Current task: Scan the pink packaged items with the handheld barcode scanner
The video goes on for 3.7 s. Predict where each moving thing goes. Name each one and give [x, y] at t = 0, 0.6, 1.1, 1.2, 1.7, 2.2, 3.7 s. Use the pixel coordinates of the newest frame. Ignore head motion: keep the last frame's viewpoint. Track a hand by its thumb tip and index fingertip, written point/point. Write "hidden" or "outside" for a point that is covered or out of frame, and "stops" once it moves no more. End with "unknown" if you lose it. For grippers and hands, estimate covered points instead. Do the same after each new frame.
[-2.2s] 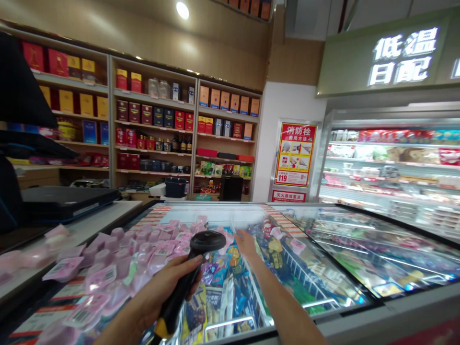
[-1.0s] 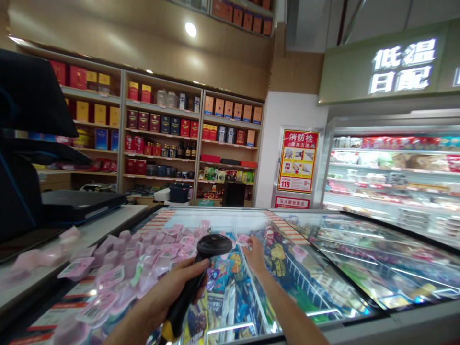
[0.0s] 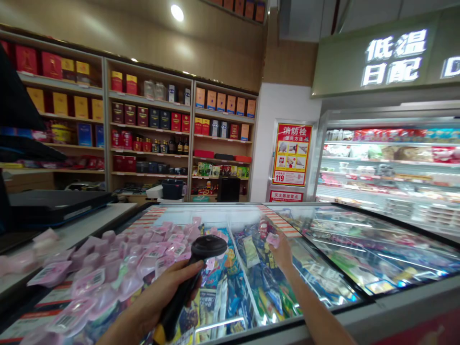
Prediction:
black and yellow barcode scanner: [193, 275] [166, 287] [139, 307] [130, 307] [106, 303] [115, 298] [149, 291]
pink jelly cup: hidden [221, 243] [215, 247] [207, 244] [210, 241] [210, 241] hidden
left hand: [205, 261]/[200, 273] [181, 269]/[178, 282] [151, 288]/[151, 298] [144, 288]/[146, 297] [125, 285]/[125, 295] [128, 283]/[132, 286] [162, 275]/[162, 290]
right hand: [272, 244]/[274, 233] [223, 248]/[228, 228] [214, 247]/[221, 235] [205, 246]/[211, 235] [221, 234]/[224, 229] [215, 238]/[216, 233] [255, 241]/[262, 228]

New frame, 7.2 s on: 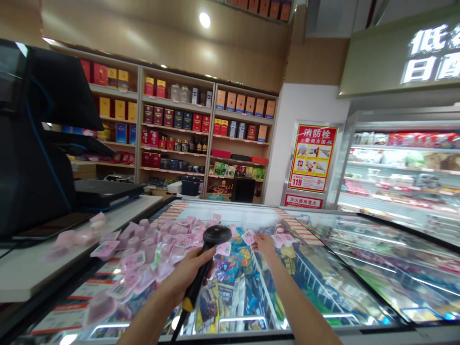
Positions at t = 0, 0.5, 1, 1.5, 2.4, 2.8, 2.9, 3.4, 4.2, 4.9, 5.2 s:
black and yellow barcode scanner: [204, 262] [205, 261] [207, 260] [194, 262] [189, 269] [194, 267] [194, 267] [184, 264] [179, 266] [192, 265] [186, 264]
pink jelly cup: [249, 238] [254, 240] [248, 238] [261, 239] [269, 240] [269, 240] [269, 240] hidden hidden hidden hidden
pink jelly cup: hidden hidden hidden hidden [238, 236] [245, 235] [248, 237] [269, 236] hidden hidden hidden
pink jelly cup: hidden hidden hidden hidden hidden hidden hidden hidden [232, 233] [252, 238] [263, 238]
left hand: [217, 248]/[213, 261] [218, 247]/[215, 260] [220, 247]/[216, 259] [207, 249]/[206, 260] [204, 255]/[201, 265] [208, 253]/[205, 266] [207, 252]/[204, 265] [199, 250]/[196, 262] [195, 251]/[191, 264] [208, 250]/[203, 263] [200, 250]/[197, 262]
right hand: [254, 236]/[254, 238] [258, 237]/[259, 240] [253, 235]/[253, 238] [265, 238]/[266, 240] [243, 235]/[240, 237] [249, 235]/[248, 238] [253, 237]/[251, 240] [275, 237]/[275, 239] [235, 239]/[233, 231] [253, 241]/[254, 238] [263, 241]/[268, 234]

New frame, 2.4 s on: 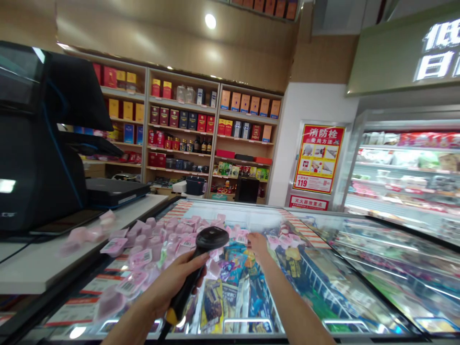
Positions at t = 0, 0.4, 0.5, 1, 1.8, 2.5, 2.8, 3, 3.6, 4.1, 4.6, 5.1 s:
black and yellow barcode scanner: [195, 267] [200, 266] [200, 266] [191, 262] [186, 265] [199, 263] [193, 263] [189, 262] [185, 260] [194, 267] [198, 269] [193, 266]
pink jelly cup: [243, 236] [250, 235] [253, 237] [274, 237] hidden hidden hidden hidden hidden hidden hidden hidden
pink jelly cup: hidden hidden hidden hidden [237, 233] [257, 238] [267, 239] [269, 239] [261, 244] hidden hidden hidden
pink jelly cup: hidden hidden hidden hidden hidden [238, 231] [238, 231] [238, 231] [233, 227] [242, 232] [246, 236] [256, 242]
left hand: [210, 254]/[207, 264] [214, 253]/[211, 265] [214, 251]/[210, 264] [205, 249]/[202, 260] [202, 250]/[198, 263] [215, 250]/[210, 262] [207, 249]/[203, 261] [203, 249]/[200, 260] [199, 247]/[196, 259] [208, 253]/[205, 264] [213, 256]/[210, 268] [207, 253]/[204, 265]
right hand: [248, 235]/[245, 238] [254, 236]/[253, 238] [258, 238]/[256, 240] [280, 238]/[280, 240] [240, 239]/[238, 231] [258, 242]/[259, 238] [268, 242]/[273, 235] [266, 239]/[274, 231] [235, 232]/[233, 225] [249, 229]/[248, 227] [250, 233]/[251, 232] [257, 243]/[253, 237]

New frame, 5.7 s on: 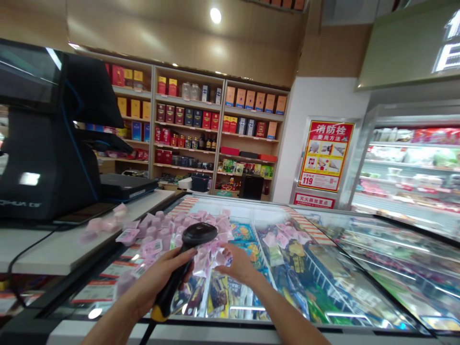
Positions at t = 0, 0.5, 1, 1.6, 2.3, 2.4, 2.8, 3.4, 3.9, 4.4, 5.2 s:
black and yellow barcode scanner: [182, 263] [191, 267] [204, 261] [185, 259] [189, 261] [195, 261] [201, 260] [202, 257] [202, 256] [199, 258] [178, 262]
pink jelly cup: [224, 257] [242, 237] [253, 231] [267, 233] hidden hidden hidden hidden hidden hidden hidden
pink jelly cup: hidden hidden hidden hidden [235, 234] [241, 232] [249, 233] [253, 231] [251, 227] [251, 232] [265, 235]
left hand: [197, 251]/[195, 262] [207, 253]/[203, 264] [218, 248]/[214, 259] [200, 247]/[198, 258] [206, 250]/[202, 260] [210, 251]/[206, 260] [215, 249]/[212, 259] [216, 246]/[213, 257] [216, 245]/[213, 254] [214, 246]/[211, 255] [194, 247]/[190, 258]
right hand: [218, 266]/[220, 247] [244, 243]/[247, 225] [254, 238]/[257, 225] [264, 239]/[263, 228] [242, 231]/[239, 233] [248, 229]/[245, 231] [257, 232]/[253, 234] [260, 230]/[257, 231] [259, 225]/[256, 226] [259, 228]/[255, 230] [262, 232]/[264, 227]

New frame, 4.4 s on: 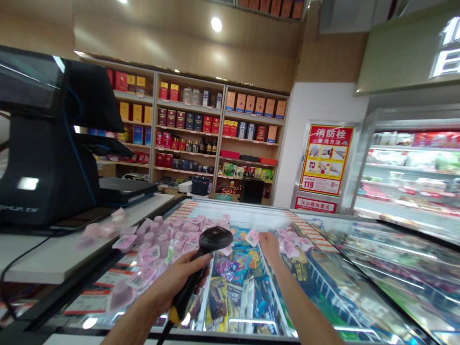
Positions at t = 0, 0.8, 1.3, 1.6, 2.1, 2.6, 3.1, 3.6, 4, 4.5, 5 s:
black and yellow barcode scanner: [198, 267] [176, 271] [177, 273] [190, 270] [195, 266] [176, 266] [175, 266] [205, 261] [210, 265] [198, 263] [163, 270]
pink jelly cup: [252, 238] [267, 242] [268, 245] [268, 245] hidden hidden hidden hidden hidden hidden hidden
pink jelly cup: hidden hidden [230, 242] [243, 237] [257, 243] [272, 240] hidden hidden hidden hidden hidden
pink jelly cup: hidden hidden hidden hidden hidden hidden [233, 236] [252, 232] [254, 232] [258, 235] hidden
left hand: [213, 254]/[211, 263] [193, 255]/[189, 266] [194, 258]/[192, 269] [207, 258]/[203, 268] [212, 254]/[208, 264] [193, 251]/[190, 261] [193, 250]/[190, 260] [218, 248]/[215, 258] [222, 250]/[219, 262] [211, 250]/[208, 262] [182, 256]/[180, 269]
right hand: [260, 234]/[257, 236] [264, 238]/[266, 233] [232, 248]/[233, 231] [244, 244]/[243, 231] [261, 249]/[258, 237] [272, 246]/[267, 232] [237, 235]/[237, 231] [257, 228]/[257, 229] [259, 227]/[258, 229] [259, 235]/[258, 229] [243, 242]/[243, 237]

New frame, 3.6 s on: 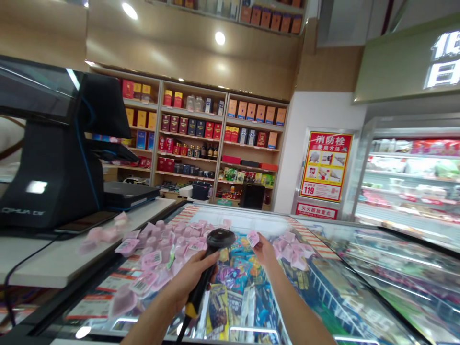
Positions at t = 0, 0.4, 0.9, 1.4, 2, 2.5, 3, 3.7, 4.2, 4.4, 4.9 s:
black and yellow barcode scanner: [207, 265] [212, 269] [200, 267] [167, 274] [172, 279] [194, 277] [203, 275] [204, 271] [197, 271] [185, 273] [172, 269]
pink jelly cup: hidden hidden hidden hidden [224, 258] [242, 246] [244, 243] [247, 243] [244, 240] [253, 244] [269, 249]
left hand: [220, 252]/[217, 263] [224, 255]/[221, 266] [213, 254]/[210, 267] [185, 260]/[182, 273] [189, 263]/[188, 275] [210, 265]/[207, 274] [218, 264]/[215, 272] [218, 261]/[216, 269] [212, 261]/[209, 268] [200, 260]/[198, 268] [188, 255]/[185, 268]
right hand: [257, 234]/[257, 235] [260, 233]/[259, 235] [259, 240]/[258, 235] [244, 248]/[244, 242] [226, 267]/[227, 253] [245, 253]/[243, 234] [246, 252]/[244, 231] [248, 251]/[247, 231] [247, 249]/[241, 227] [257, 251]/[252, 237] [226, 256]/[226, 245]

